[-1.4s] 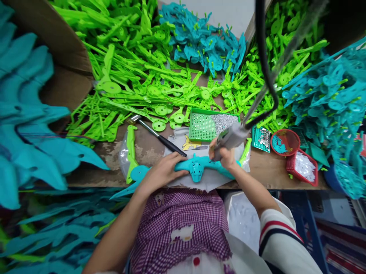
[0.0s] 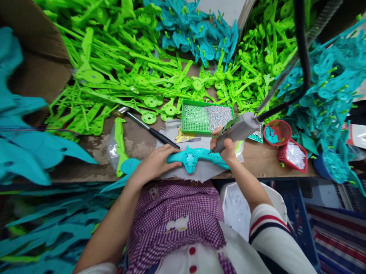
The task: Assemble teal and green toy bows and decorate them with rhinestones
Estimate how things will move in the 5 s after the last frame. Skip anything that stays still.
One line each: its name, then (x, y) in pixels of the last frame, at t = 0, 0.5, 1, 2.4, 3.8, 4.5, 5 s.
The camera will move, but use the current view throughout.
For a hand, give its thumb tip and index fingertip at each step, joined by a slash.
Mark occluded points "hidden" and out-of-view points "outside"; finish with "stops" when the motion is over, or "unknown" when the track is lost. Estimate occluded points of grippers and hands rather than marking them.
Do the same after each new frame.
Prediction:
gray electric screwdriver: (237, 130) (228, 130) (243, 117) (224, 89) (236, 136) (198, 95) (138, 83)
left hand: (182, 163)/(182, 152) (181, 163)/(181, 152) (182, 163)/(181, 153) (181, 163)/(181, 152) (182, 163)/(182, 152) (208, 180)/(209, 170) (225, 170)/(230, 155)
right hand: (226, 141)/(212, 134) (217, 141)/(211, 139) (224, 118)/(213, 118) (212, 91)/(205, 93) (221, 145)/(218, 146) (212, 131)/(213, 116) (250, 154)/(246, 152)

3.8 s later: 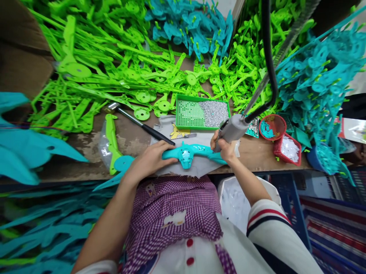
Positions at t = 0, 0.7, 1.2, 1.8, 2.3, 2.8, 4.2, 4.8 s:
gray electric screwdriver: (231, 131) (191, 89) (126, 76) stops
teal and green toy bow: (185, 155) (186, 153) (185, 154) (190, 164) (196, 168) (193, 166) (184, 160) (188, 164)
left hand: (178, 159)/(177, 149) (204, 175)/(205, 165) (221, 165)/(226, 150) (219, 185)/(233, 164) (219, 195)/(229, 175) (217, 191)/(227, 174) (218, 179)/(229, 159) (231, 167)/(224, 167)
right hand: (216, 140)/(213, 141) (205, 125)/(207, 110) (245, 148)/(242, 146) (256, 171)/(257, 162) (238, 197)/(231, 182) (235, 189)/(230, 182) unknown

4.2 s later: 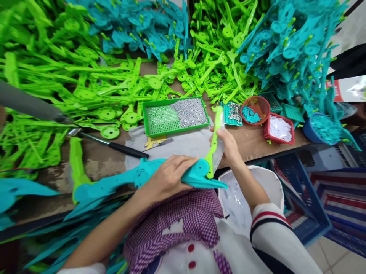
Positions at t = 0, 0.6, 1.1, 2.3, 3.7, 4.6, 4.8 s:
teal and green toy bow: (144, 172) (151, 175) (153, 172) (152, 166) (143, 172) (147, 174) (148, 173)
left hand: (195, 182)/(200, 158) (204, 167)/(200, 167) (200, 166)/(204, 164) (204, 165)/(201, 165) (190, 174)/(194, 168) (196, 174)/(197, 166) (197, 173)/(196, 164)

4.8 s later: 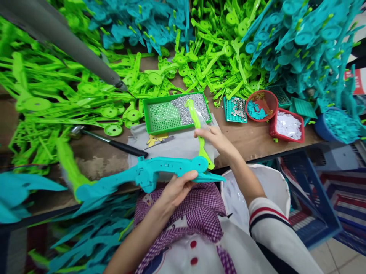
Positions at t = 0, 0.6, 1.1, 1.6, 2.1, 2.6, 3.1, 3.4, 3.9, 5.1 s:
gray electric screwdriver: (60, 40) (60, 40) (60, 40) (60, 40) outside (139, 80) (133, 79) (135, 78) (193, 104) (132, 73)
teal and green toy bow: (146, 173) (146, 165) (156, 161) stops
left hand: (198, 173)/(197, 163) (198, 160)/(196, 151) (188, 176)/(193, 170) (143, 170)/(142, 160) stops
right hand: (196, 130)/(196, 136) (222, 132)/(215, 135) (216, 136)/(222, 131) (71, 94)/(94, 59) (12, 89)/(46, 81) (126, 82)/(134, 90) (122, 83)/(134, 93) (124, 82)/(134, 89) (188, 114)/(185, 112) (127, 78)/(140, 91)

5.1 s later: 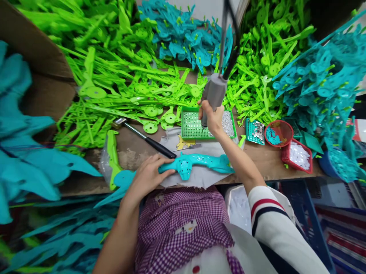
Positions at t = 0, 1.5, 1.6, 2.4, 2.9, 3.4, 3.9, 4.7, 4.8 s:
gray electric screwdriver: (212, 97) (276, 162) (275, 162) (264, 155) (268, 142) (250, 130) (237, 132) (231, 134) (228, 133)
teal and green toy bow: (184, 166) (186, 167) (186, 168) (188, 169) (185, 175) (181, 174) (175, 176) stops
left hand: (175, 170)/(174, 160) (174, 169)/(173, 160) (175, 169)/(173, 160) (174, 168)/(173, 159) (233, 169)/(227, 161) (225, 164)/(219, 155) (220, 174)/(221, 170) (216, 169)/(207, 164) (216, 166)/(202, 162)
right hand: (207, 99)/(201, 107) (270, 176)/(249, 161) (267, 174)/(247, 158) (261, 169)/(244, 158) (272, 147)/(236, 141) (249, 138)/(223, 137) (244, 136)/(214, 140) (231, 138)/(205, 140) (229, 138)/(204, 139)

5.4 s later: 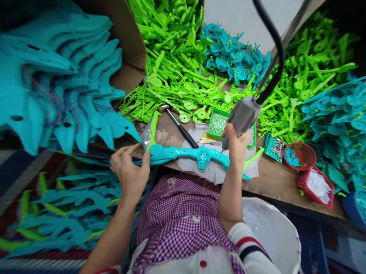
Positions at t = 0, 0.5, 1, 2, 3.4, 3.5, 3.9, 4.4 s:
gray electric screwdriver: (241, 120) (231, 117) (226, 121) (229, 112) (152, 33) stops
teal and green toy bow: (203, 157) (198, 155) (196, 156) (198, 158) (211, 167) (211, 165) (214, 158) (220, 154)
left hand: (150, 154)/(140, 145) (167, 157)/(168, 147) (208, 155)/(205, 151) (193, 139)/(204, 140) (149, 157)/(155, 153) (152, 159)/(157, 155) (142, 168)/(149, 161) (146, 165)/(153, 159)
right hand: (226, 123)/(227, 127) (241, 114)/(209, 120) (226, 117)/(209, 119) (235, 107)/(210, 113) (176, 178)/(173, 179) (177, 178)/(174, 180) (182, 170)/(177, 171) (187, 167)/(176, 175)

